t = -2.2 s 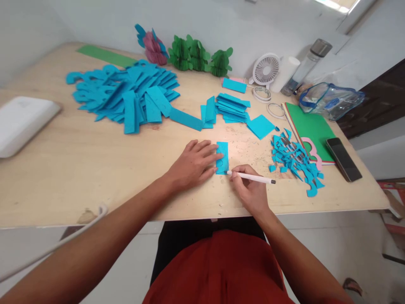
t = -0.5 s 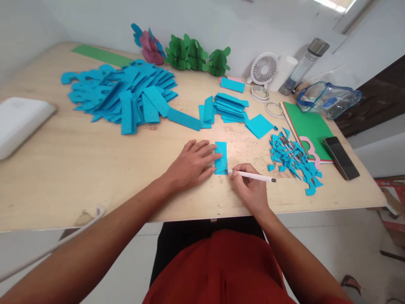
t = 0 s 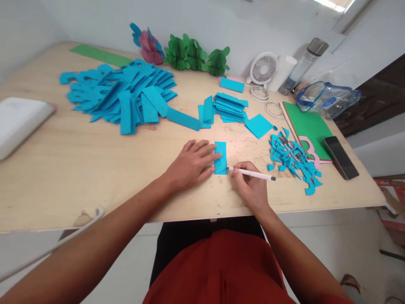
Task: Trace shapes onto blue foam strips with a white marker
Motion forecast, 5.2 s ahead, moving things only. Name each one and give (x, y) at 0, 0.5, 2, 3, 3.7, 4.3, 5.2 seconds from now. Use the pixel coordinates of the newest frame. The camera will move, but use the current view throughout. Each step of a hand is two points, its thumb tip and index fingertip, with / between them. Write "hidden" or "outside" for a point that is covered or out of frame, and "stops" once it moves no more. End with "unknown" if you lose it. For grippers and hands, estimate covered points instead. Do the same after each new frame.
white marker pen: (252, 174) (251, 171) (251, 175) (239, 178) (241, 161) stops
right hand: (235, 170)/(233, 173) (234, 166)/(232, 169) (235, 172)/(232, 175) (227, 171)/(221, 164) (225, 161)/(222, 161) stops

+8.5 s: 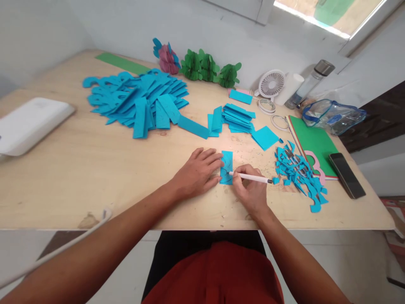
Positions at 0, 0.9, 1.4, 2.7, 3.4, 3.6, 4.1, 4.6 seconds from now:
right hand: (237, 173)/(234, 178) (236, 174)/(234, 179) (237, 174)/(234, 178) (236, 175)/(234, 179) (232, 176)/(230, 178) (231, 176)/(230, 178) (235, 171)/(230, 167) (233, 172)/(227, 167)

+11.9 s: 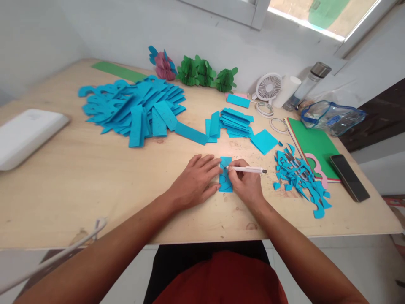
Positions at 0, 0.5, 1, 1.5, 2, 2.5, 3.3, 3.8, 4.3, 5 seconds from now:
left hand: (217, 184)/(223, 174) (216, 185)/(223, 174) (217, 184)/(222, 174) (217, 184)/(222, 178) (221, 182)/(219, 183) stops

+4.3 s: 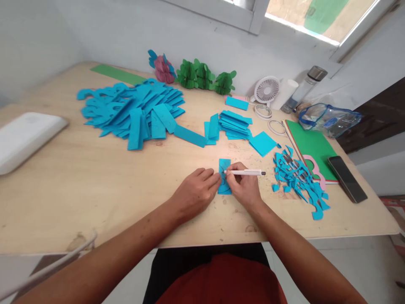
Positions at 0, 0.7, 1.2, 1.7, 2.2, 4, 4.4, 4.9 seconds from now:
white marker pen: (245, 172) (241, 173) (252, 171) (237, 179) (236, 179) (249, 173) stops
curvy blue template: (223, 178) (223, 178) (224, 177) (225, 178) (227, 176) (235, 170) stops
blue rectangular strip: (225, 177) (224, 177) (225, 177) (225, 177) (224, 181) (195, 149) (144, 126) (144, 126)
long blue rectangular strip: (190, 137) (190, 137) (190, 137) (190, 137) (190, 137) (190, 137) (191, 138) (175, 130)
left hand: (218, 184)/(219, 186) (219, 184)/(220, 185) (218, 185)/(222, 184) (216, 180)/(217, 179) (213, 179)/(215, 180) (185, 130)/(179, 130) (183, 137)/(192, 133) (181, 138)/(176, 135)
right hand: (229, 173)/(227, 175) (226, 173)/(223, 175) (238, 163)/(234, 158) (230, 173)/(225, 164) (229, 175)/(223, 164) (240, 165)/(241, 158) stops

